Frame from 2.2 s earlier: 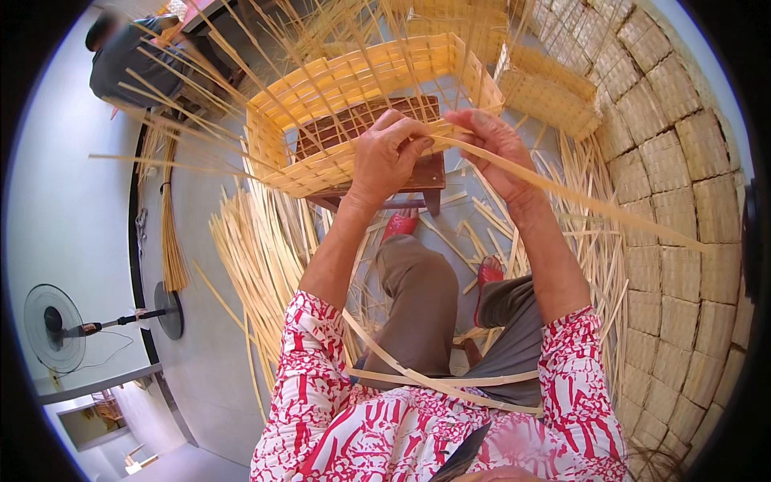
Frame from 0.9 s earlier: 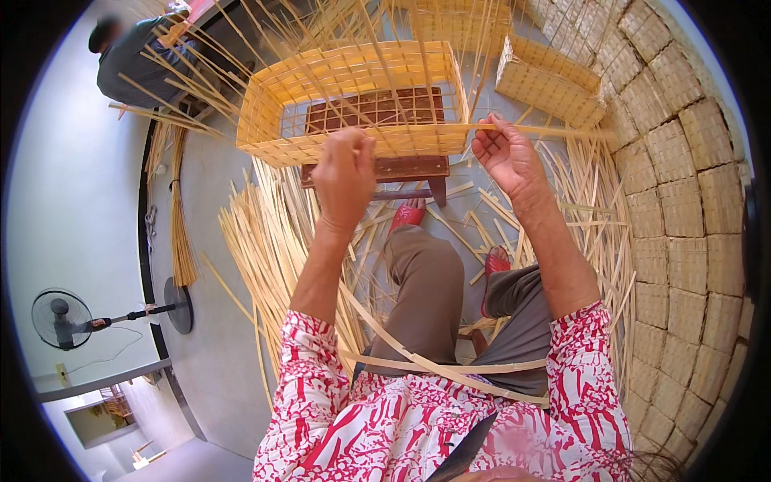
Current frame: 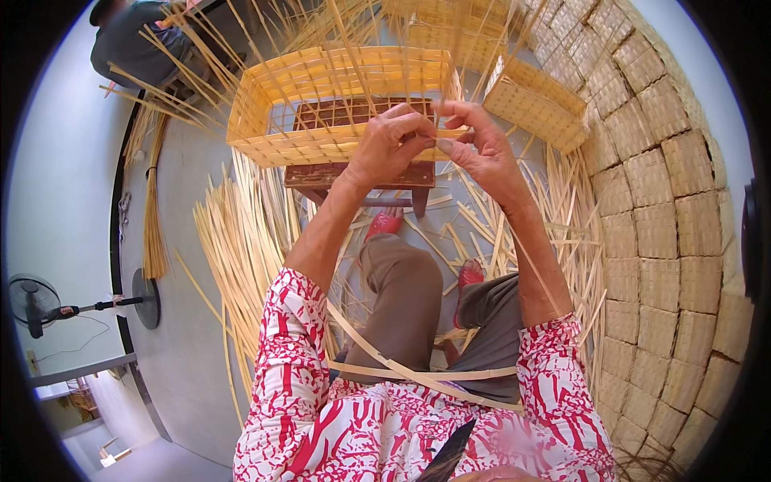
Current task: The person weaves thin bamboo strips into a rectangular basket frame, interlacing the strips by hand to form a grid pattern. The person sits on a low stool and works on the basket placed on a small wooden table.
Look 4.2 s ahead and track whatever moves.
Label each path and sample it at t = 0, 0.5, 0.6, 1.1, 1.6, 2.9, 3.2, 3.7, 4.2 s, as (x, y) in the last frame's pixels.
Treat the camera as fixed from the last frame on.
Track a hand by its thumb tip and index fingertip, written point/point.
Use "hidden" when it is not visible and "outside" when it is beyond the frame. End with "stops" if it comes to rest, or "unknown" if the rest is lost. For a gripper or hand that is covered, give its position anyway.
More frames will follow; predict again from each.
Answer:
rectangular woven bamboo basket: (343, 106) (336, 112) (341, 110) (339, 109) (341, 111) (324, 119) (323, 115) (310, 101) (328, 108)
long bamboo weaving strip: (506, 217) (536, 134) (517, 128) (539, 166) (527, 150) (419, 89) (438, 90) (484, 256) (477, 189)
left hand: (430, 142)/(430, 134) (427, 117)/(426, 111) (431, 120)/(431, 114) (411, 153)/(416, 131) (407, 153)/(406, 151) (352, 184)/(348, 181) (354, 185)/(350, 182) (357, 188)/(354, 179) (351, 192)/(350, 181)
right hand: (443, 137)/(439, 117) (475, 136)/(468, 128) (456, 139)/(462, 120) (442, 147)/(446, 144) (430, 153)/(428, 151) (408, 154)/(398, 146) (425, 130)/(412, 124) (368, 181)/(363, 180) (391, 151)/(387, 143)

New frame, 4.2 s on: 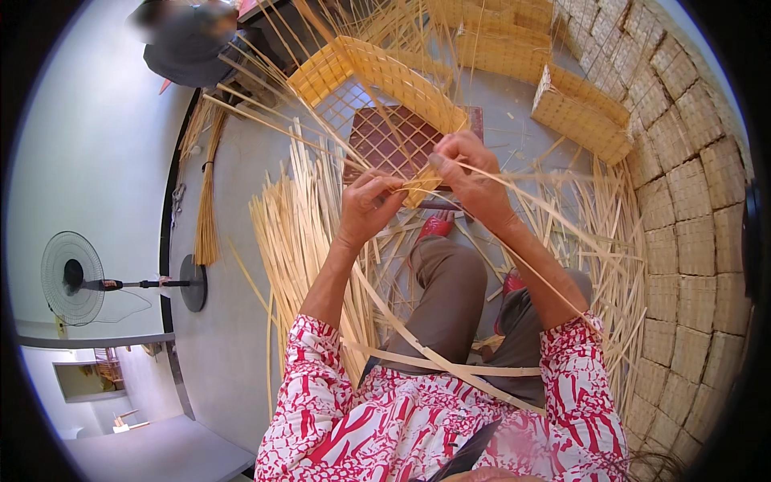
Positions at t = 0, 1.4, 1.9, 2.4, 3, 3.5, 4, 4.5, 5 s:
rectangular woven bamboo basket: (383, 114) (383, 124) (379, 135) (389, 135) (409, 140) (408, 140) (407, 142) (408, 141) (401, 135)
long bamboo weaving strip: (518, 193) (474, 122) (448, 154) (448, 163) (456, 160) (453, 161) (454, 160) (454, 159) (527, 160)
left hand: (403, 191)/(402, 181) (361, 195)/(357, 183) (344, 185)/(324, 157) (338, 153)/(326, 140) (378, 159)/(369, 150) (397, 145)/(394, 138) (392, 162)/(390, 158) (396, 165)/(389, 152) (435, 166)/(429, 159)
right hand: (440, 155)/(436, 148) (462, 141)/(462, 114) (464, 155)/(456, 152) (462, 167)/(452, 160) (466, 165)/(454, 158) (460, 164)/(450, 158) (463, 164)/(452, 157) (462, 164)/(451, 158) (454, 167)/(451, 163)

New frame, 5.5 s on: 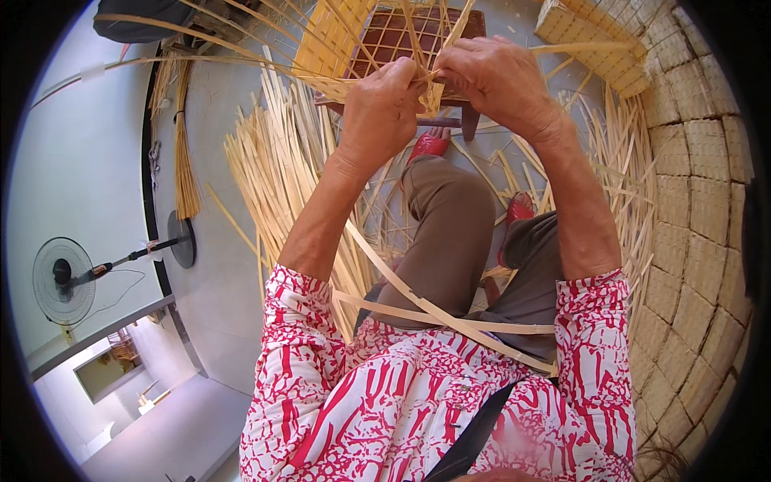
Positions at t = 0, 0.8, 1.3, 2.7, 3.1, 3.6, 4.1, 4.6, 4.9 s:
rectangular woven bamboo basket: (383, 42) (384, 50) (405, 8) outside outside outside (400, 9) (386, 1) (387, 3)
long bamboo weaving strip: (548, 49) (410, 107) (492, 11) (501, 124) (524, 34) outside (442, 14) outside (645, 62)
left hand: (420, 82)/(419, 81) (408, 125)/(402, 110) (386, 90)/(380, 88) (395, 85)/(386, 71) (394, 71)/(389, 68) (379, 77)/(373, 67) (313, 94)/(293, 72) (410, 29)/(409, 18) (414, 24)/(410, 21)
right hand: (444, 73)/(457, 68) (420, 106)/(444, 86) (451, 57)/(441, 54) (424, 41)/(431, 20) (475, 17)/(463, 14) (452, 51)/(454, 16) (456, 30)/(443, 18) (455, 26)/(448, 18) (454, 28)/(450, 24)

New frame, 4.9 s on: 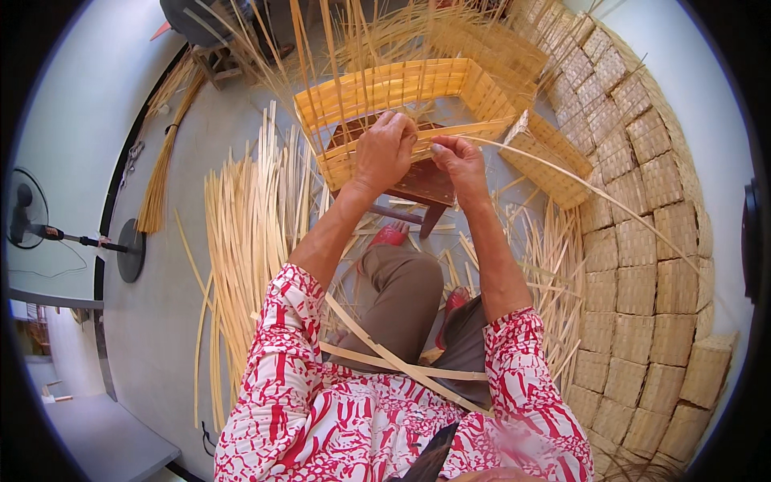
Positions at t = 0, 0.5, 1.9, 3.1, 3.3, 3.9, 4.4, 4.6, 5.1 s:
rectangular woven bamboo basket: (398, 114) (401, 112) (400, 119) (411, 112) (410, 120) (413, 115) (416, 114) (417, 111) (410, 110)
long bamboo weaving strip: (566, 175) (465, 184) (463, 136) (440, 130) (448, 139) (473, 134) (461, 155) (460, 156) (496, 175)
left hand: (412, 136)/(410, 134) (416, 160)/(413, 154) (408, 148)/(411, 135) (333, 139)/(302, 136) (363, 184)/(355, 176) (437, 139)/(437, 133) (440, 146)/(439, 139) (440, 145)/(439, 138) (443, 126)/(440, 124)
right hand: (435, 144)/(433, 140) (452, 132)/(439, 134) (441, 147)/(438, 143) (434, 140)/(429, 130) (439, 162)/(433, 151) (472, 153)/(471, 144) (465, 140)/(463, 120) (459, 142)/(451, 129) (461, 141)/(461, 134)

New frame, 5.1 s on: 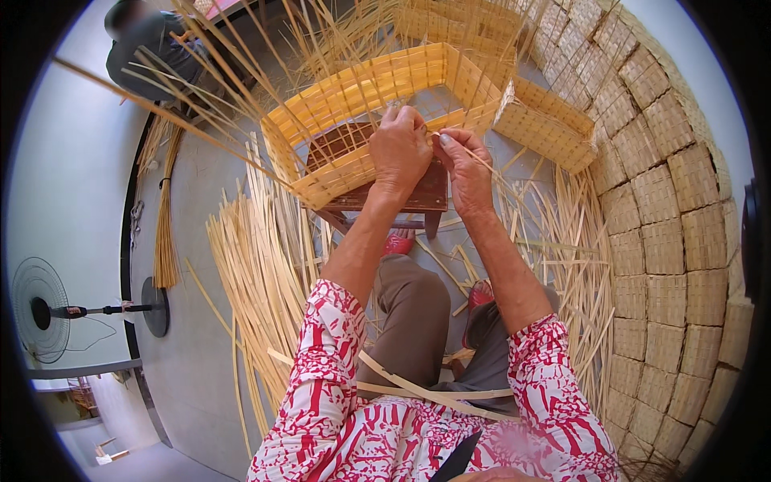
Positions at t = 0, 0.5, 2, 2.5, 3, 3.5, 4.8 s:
rectangular woven bamboo basket: (379, 118) (364, 132) (376, 153) (374, 157) (375, 145) (383, 144) (363, 159)
long bamboo weaving strip: (488, 166) (489, 201) (499, 223) (491, 224) (488, 207) (472, 217) (471, 191)
left hand: (420, 126)/(415, 125) (415, 146)/(414, 146) (400, 167)/(411, 158) (401, 159)/(411, 137) (386, 144)/(361, 111) (386, 148)/(387, 149) (300, 201)/(275, 175)
right hand: (442, 138)/(440, 130) (456, 136)/(461, 117) (445, 145)/(448, 141) (442, 132)/(444, 123) (427, 164)/(429, 152) (395, 160)/(399, 161) (396, 164)/(385, 160)

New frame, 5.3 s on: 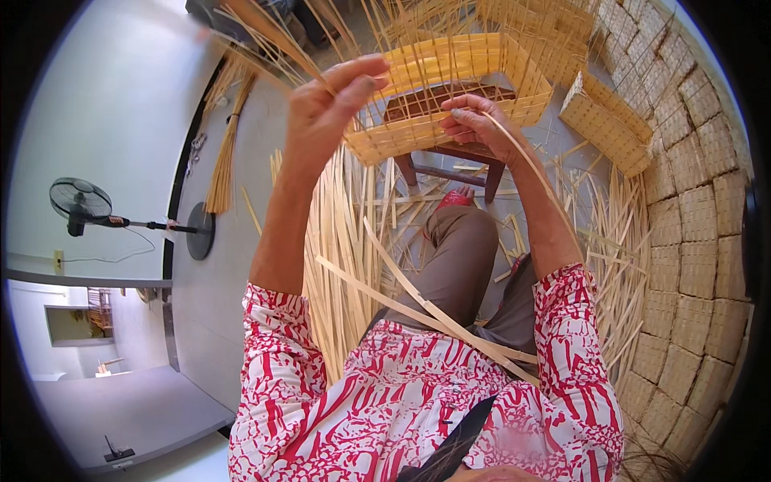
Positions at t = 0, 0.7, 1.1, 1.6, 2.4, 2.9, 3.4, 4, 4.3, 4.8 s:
rectangular woven bamboo basket: (446, 94) (447, 93) (454, 95) (421, 120) (425, 101) (424, 108) (417, 153) (421, 156) (431, 147) (415, 108)
long bamboo weaving strip: (524, 157) (516, 159) (515, 150) (481, 7) (550, 59) (548, 72) (550, 159) (601, 271) (596, 258) (558, 217)
flat bamboo strip: (422, 319) (422, 319) (422, 319) (422, 319) (422, 319) (422, 319) (422, 319) (422, 319) (399, 325) (402, 324)
left hand: (371, 82)/(344, 47) (430, 74)/(425, 34) (473, 82)/(472, 85) (458, 59)/(465, 69) (480, 83)/(473, 58) (504, 89)/(509, 84) (504, 98)/(508, 95) (472, 93)/(481, 92) (475, 98)/(479, 97) (485, 97)/(495, 95)
right hand: (453, 110)/(443, 107) (448, 103)/(439, 108) (451, 97)/(443, 102) (506, 83)/(495, 82) (541, 86)/(535, 73) (517, 74)/(516, 81) (514, 96)/(510, 99) (474, 300)/(468, 304) (478, 337)/(467, 334) (508, 337)/(509, 337)

